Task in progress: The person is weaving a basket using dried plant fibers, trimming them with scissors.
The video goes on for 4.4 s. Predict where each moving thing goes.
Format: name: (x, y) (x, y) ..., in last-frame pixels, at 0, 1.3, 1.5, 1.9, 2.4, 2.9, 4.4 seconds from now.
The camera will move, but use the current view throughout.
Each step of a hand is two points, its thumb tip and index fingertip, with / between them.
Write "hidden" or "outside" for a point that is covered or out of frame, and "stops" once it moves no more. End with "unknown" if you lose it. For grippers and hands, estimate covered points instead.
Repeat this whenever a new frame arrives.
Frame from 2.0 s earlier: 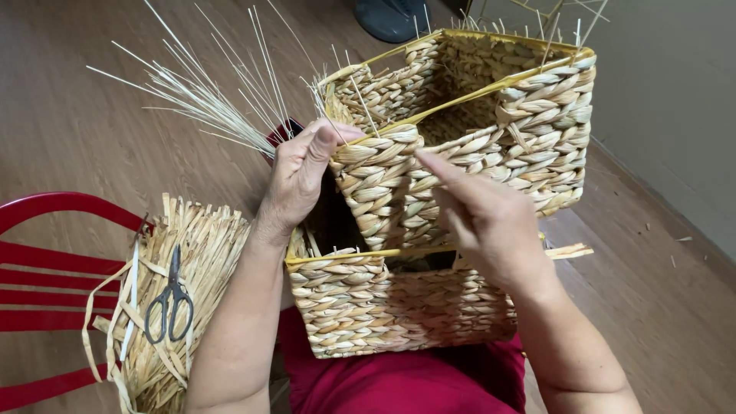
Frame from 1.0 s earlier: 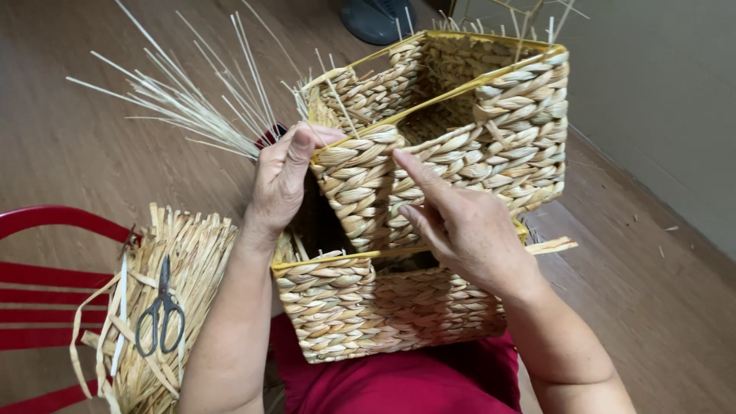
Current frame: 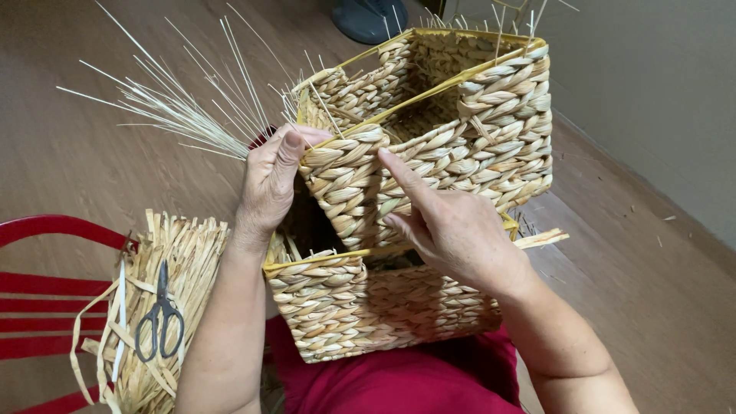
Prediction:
left hand: (292, 135)/(327, 141) (285, 134)/(333, 138) (303, 140)/(332, 138) (309, 141)/(332, 140) (311, 143)/(332, 140) (310, 142)/(331, 141) (293, 124)/(284, 88)
right hand: (390, 221)/(388, 147) (394, 222)/(391, 148) (402, 221)/(401, 145) (459, 177)/(490, 105) (459, 184)/(489, 109) (493, 158)/(518, 104) (427, 95)/(408, 75)

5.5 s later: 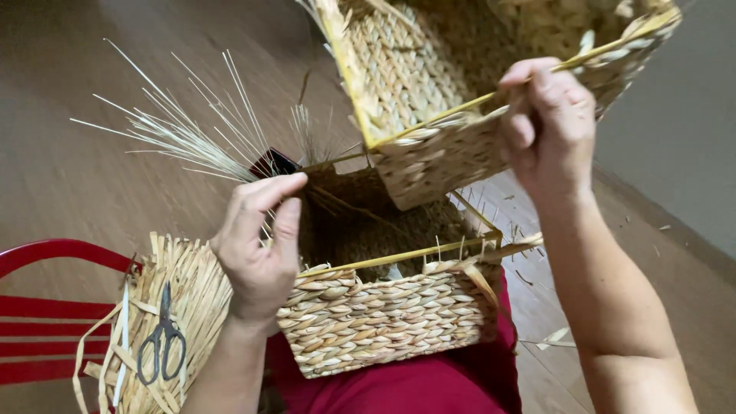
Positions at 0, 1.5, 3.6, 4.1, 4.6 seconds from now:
woven basket with finished handle openings: (483, 80) (365, 138) hidden hidden hidden
left hand: (295, 196)/(294, 179) (344, 156)/(334, 151) (149, 259)/(147, 251) (157, 249)/(153, 240) (180, 288)/(178, 278)
right hand: (547, 74)/(514, 91) (438, 75)/(435, 66) unknown

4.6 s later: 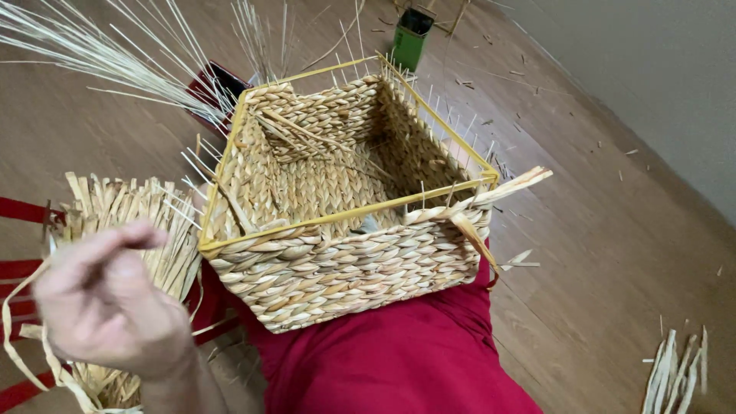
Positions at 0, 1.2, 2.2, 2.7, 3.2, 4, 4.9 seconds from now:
partly woven basket with yellow frame: (343, 201) (362, 202) (405, 200) (413, 191) (401, 193) (348, 201) (363, 203)
long dried fiber strand: hidden hidden hidden hidden (78, 229) (568, 190) (611, 234)
left hand: (130, 243)/(125, 232) (485, 211)/(481, 190) (227, 287)/(227, 269) (191, 253)/(177, 254) (92, 248)/(99, 238) (417, 290)/(427, 281) (448, 230)/(456, 225)

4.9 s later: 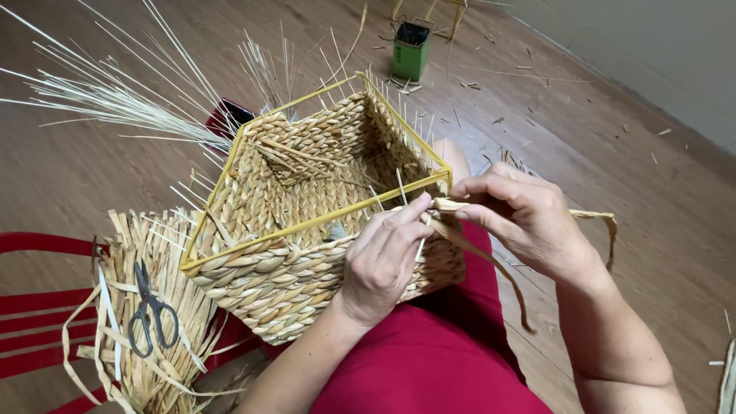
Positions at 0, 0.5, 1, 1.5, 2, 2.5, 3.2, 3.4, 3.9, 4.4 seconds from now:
partly woven basket with yellow frame: (328, 213) (327, 211) (331, 210) (331, 217) (329, 214) (329, 212) (329, 214) (330, 216) (318, 215) (313, 255)
long dried fiber strand: (575, 215) (589, 214) (492, 130) (428, 107) (355, 167) (374, 188) (523, 180) (531, 187) (480, 193) (402, 203)
left hand: (420, 230)/(423, 224) (432, 206)/(425, 200) (454, 227)/(451, 214) (453, 213)/(447, 190) (450, 208)/(442, 205) (413, 228)/(416, 213) (443, 217)/(459, 186) (448, 212)/(458, 193) (463, 175)/(463, 162) (246, 222)/(222, 230)
right hand: (461, 211)/(458, 191) (458, 224)/(477, 211) (468, 196)/(469, 190) (469, 187)/(464, 167) (462, 190)/(465, 176) (485, 189)/(467, 173) (536, 221)/(509, 198) (490, 233)/(489, 200) (463, 179)/(461, 161) (479, 146)/(482, 130)

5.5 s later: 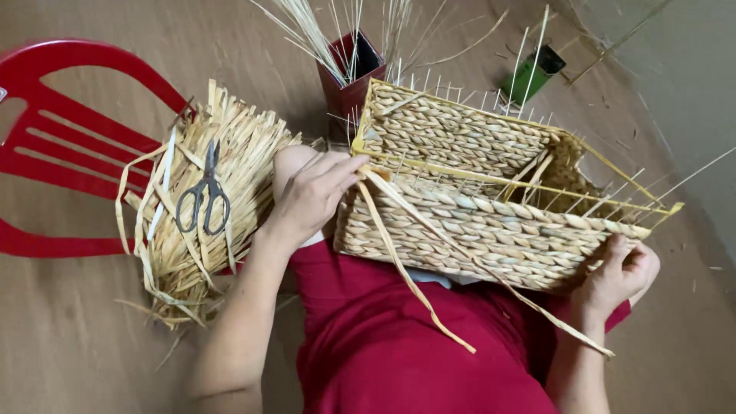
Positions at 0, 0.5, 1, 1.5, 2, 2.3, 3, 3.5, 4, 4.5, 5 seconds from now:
partly woven basket with yellow frame: (495, 195) (495, 194) (502, 193) (502, 191) (508, 188) (508, 189) (509, 185) (507, 183) (507, 178) (507, 184) (502, 183)
long dried fiber strand: (483, 267) (476, 274) (510, 177) (530, 222) (519, 224) (521, 227) (527, 233) (462, 214) (445, 199) (515, 140) (503, 223)
left hand: (357, 182)/(364, 158) (359, 159)/(363, 144) (367, 157)/(369, 144) (371, 152)/(380, 146) (377, 136)/(385, 132) (391, 162)/(398, 154) (378, 147)/(388, 143) (402, 156)/(413, 146) (400, 153)/(400, 133) (407, 154)/(407, 146) (420, 157)/(427, 147)
right hand: (619, 240)/(621, 241) (468, 219)/(462, 196) (408, 170)/(401, 142) (405, 179)/(408, 147) (416, 215)/(396, 193) (435, 172)/(423, 158) (413, 156)/(414, 139) (457, 173)/(471, 155) (455, 206)/(467, 193) (437, 176)/(433, 154) (471, 179)/(483, 160)

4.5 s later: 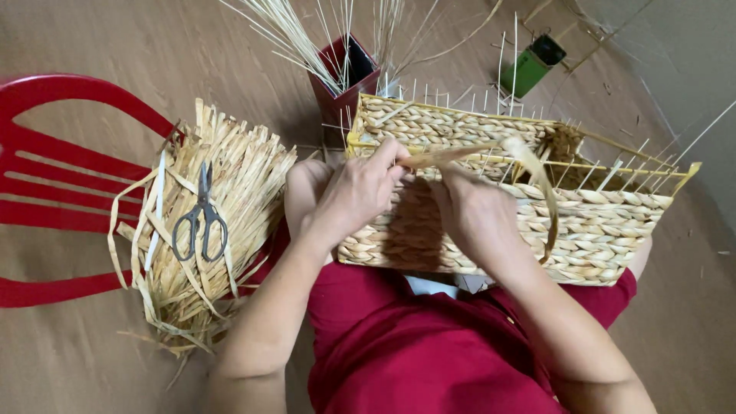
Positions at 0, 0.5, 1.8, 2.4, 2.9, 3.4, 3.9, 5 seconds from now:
partly woven basket with yellow frame: (506, 195) (500, 195) (496, 193) (490, 201) (486, 203) (490, 203) (491, 201) (515, 201)
long dried fiber strand: (512, 146) (504, 232) (495, 297) (492, 238) (492, 238) (492, 238) (492, 238) (506, 248)
left hand: (401, 168)/(400, 160) (415, 171)/(421, 160) (423, 167)/(425, 162) (305, 175)/(306, 154) (221, 207)/(206, 205) (227, 195)/(226, 194) (228, 194)/(220, 190) (438, 176)/(439, 158)
right hand: (433, 190)/(428, 168) (468, 192)/(480, 172) (438, 190)/(442, 170) (531, 201)/(545, 193) (563, 231)/(560, 229) (559, 230)/(556, 227) (561, 227)/(559, 223) outside

